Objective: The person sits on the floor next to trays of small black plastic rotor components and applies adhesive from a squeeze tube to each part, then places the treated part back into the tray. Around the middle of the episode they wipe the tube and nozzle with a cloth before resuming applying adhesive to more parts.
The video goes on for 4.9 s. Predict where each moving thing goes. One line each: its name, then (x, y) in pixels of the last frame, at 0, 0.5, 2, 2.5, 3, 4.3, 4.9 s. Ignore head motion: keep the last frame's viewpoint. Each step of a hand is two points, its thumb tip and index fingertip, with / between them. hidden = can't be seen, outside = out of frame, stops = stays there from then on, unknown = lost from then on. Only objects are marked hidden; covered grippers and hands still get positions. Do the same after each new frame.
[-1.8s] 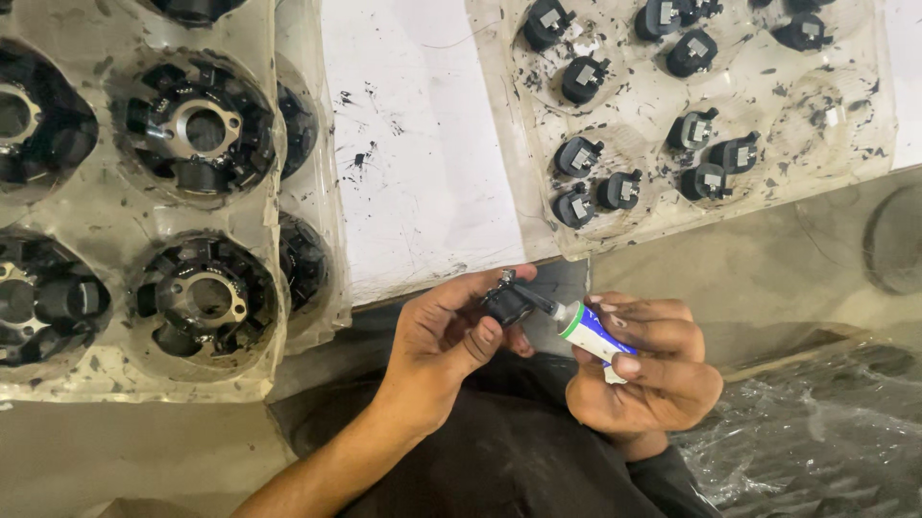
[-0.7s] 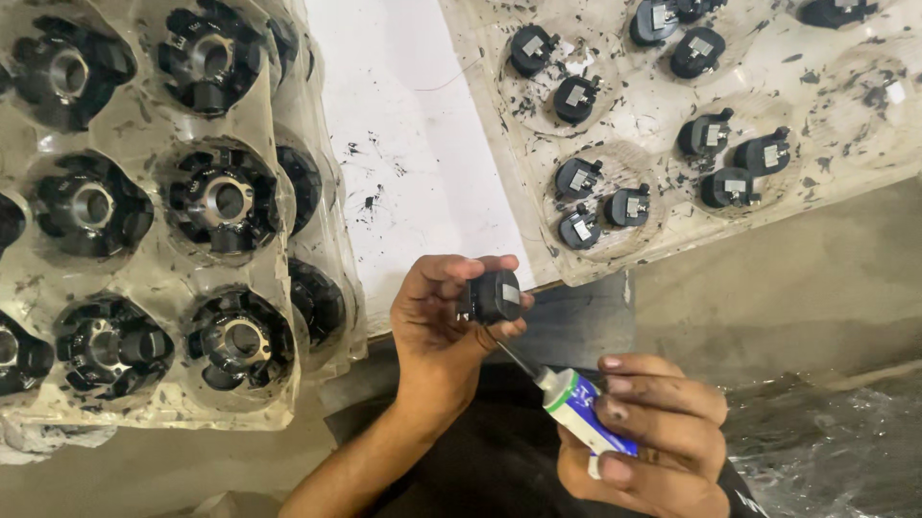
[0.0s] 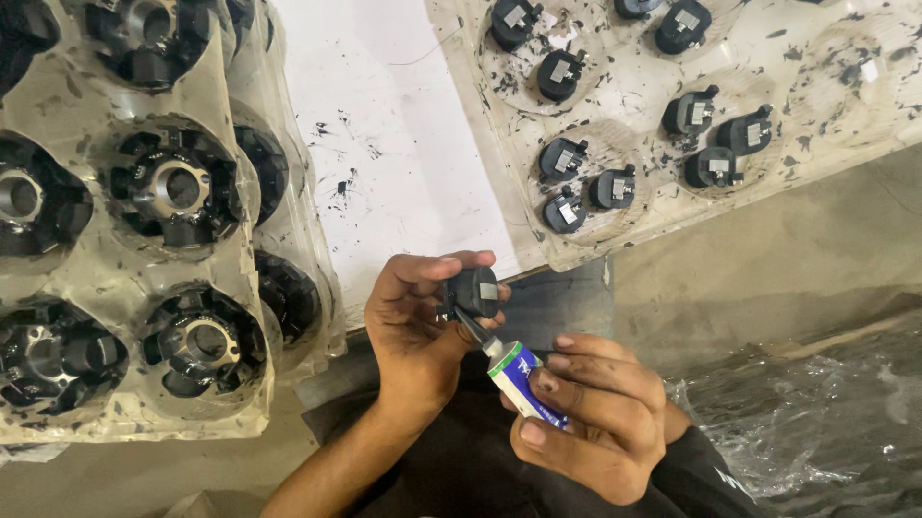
white and blue adhesive tube: (524, 384) (513, 377) (628, 280) (613, 286) (638, 285) (576, 356) (580, 356)
right hand: (491, 395)/(533, 420) (488, 394)/(522, 409) (624, 289)/(676, 287) (612, 297)/(660, 293) (627, 303)/(682, 294) (567, 362)/(616, 379) (584, 364)/(604, 382)

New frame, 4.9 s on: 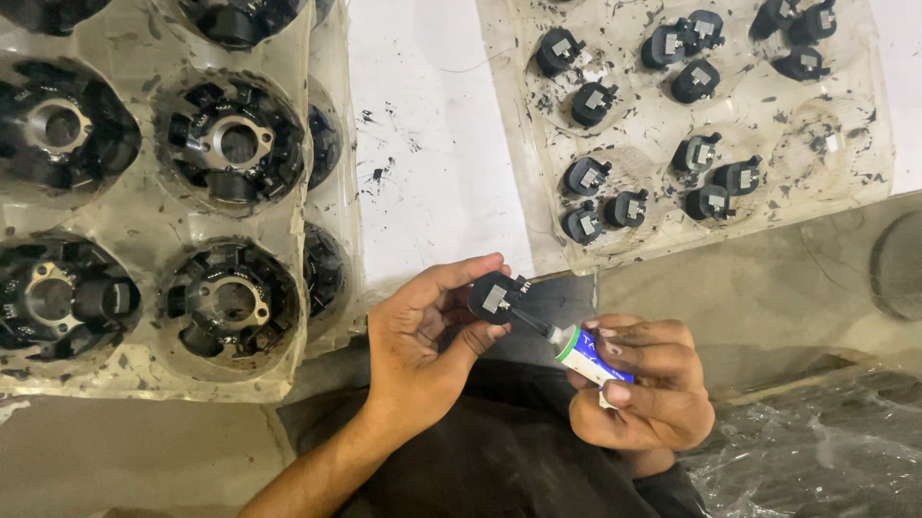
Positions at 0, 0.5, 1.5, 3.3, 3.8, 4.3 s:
white and blue adhesive tube: (588, 358) (582, 354) (588, 342) (561, 281) (562, 275) (566, 267)
small black plastic rotor part: (494, 298) (493, 292) (508, 311) hidden hidden hidden
left hand: (501, 324)/(494, 261) (505, 319)/(493, 259) (500, 334)/(517, 287) unknown
right hand: (588, 368)/(613, 381) (583, 365)/(609, 374) (578, 352)/(628, 363) (544, 285)/(584, 304) (546, 278)/(584, 299) (555, 270)/(592, 288)

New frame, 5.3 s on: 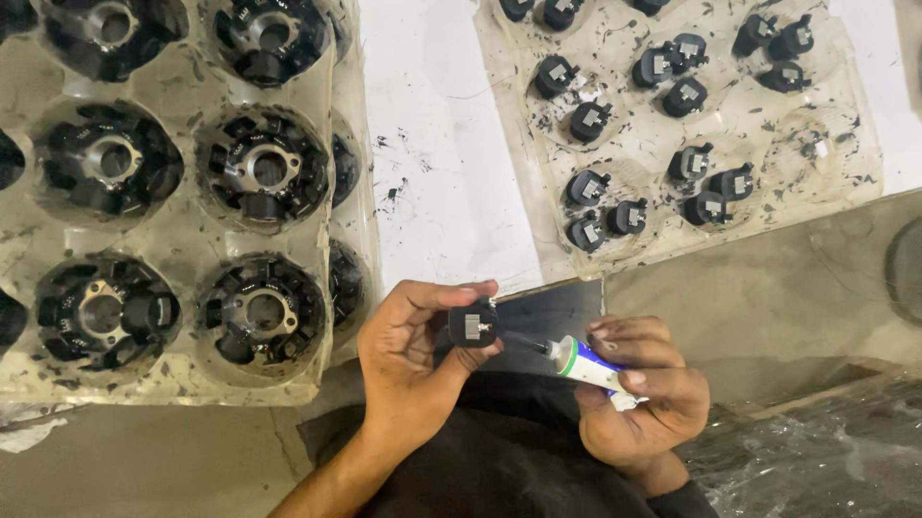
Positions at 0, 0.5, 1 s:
white and blue adhesive tube: (589, 367) (572, 378) (580, 372)
left hand: (492, 338)/(469, 298) (480, 346)/(475, 291) (495, 342)/(481, 282)
right hand: (584, 385)/(635, 376) (569, 384)/(602, 398) (570, 385)/(596, 397)

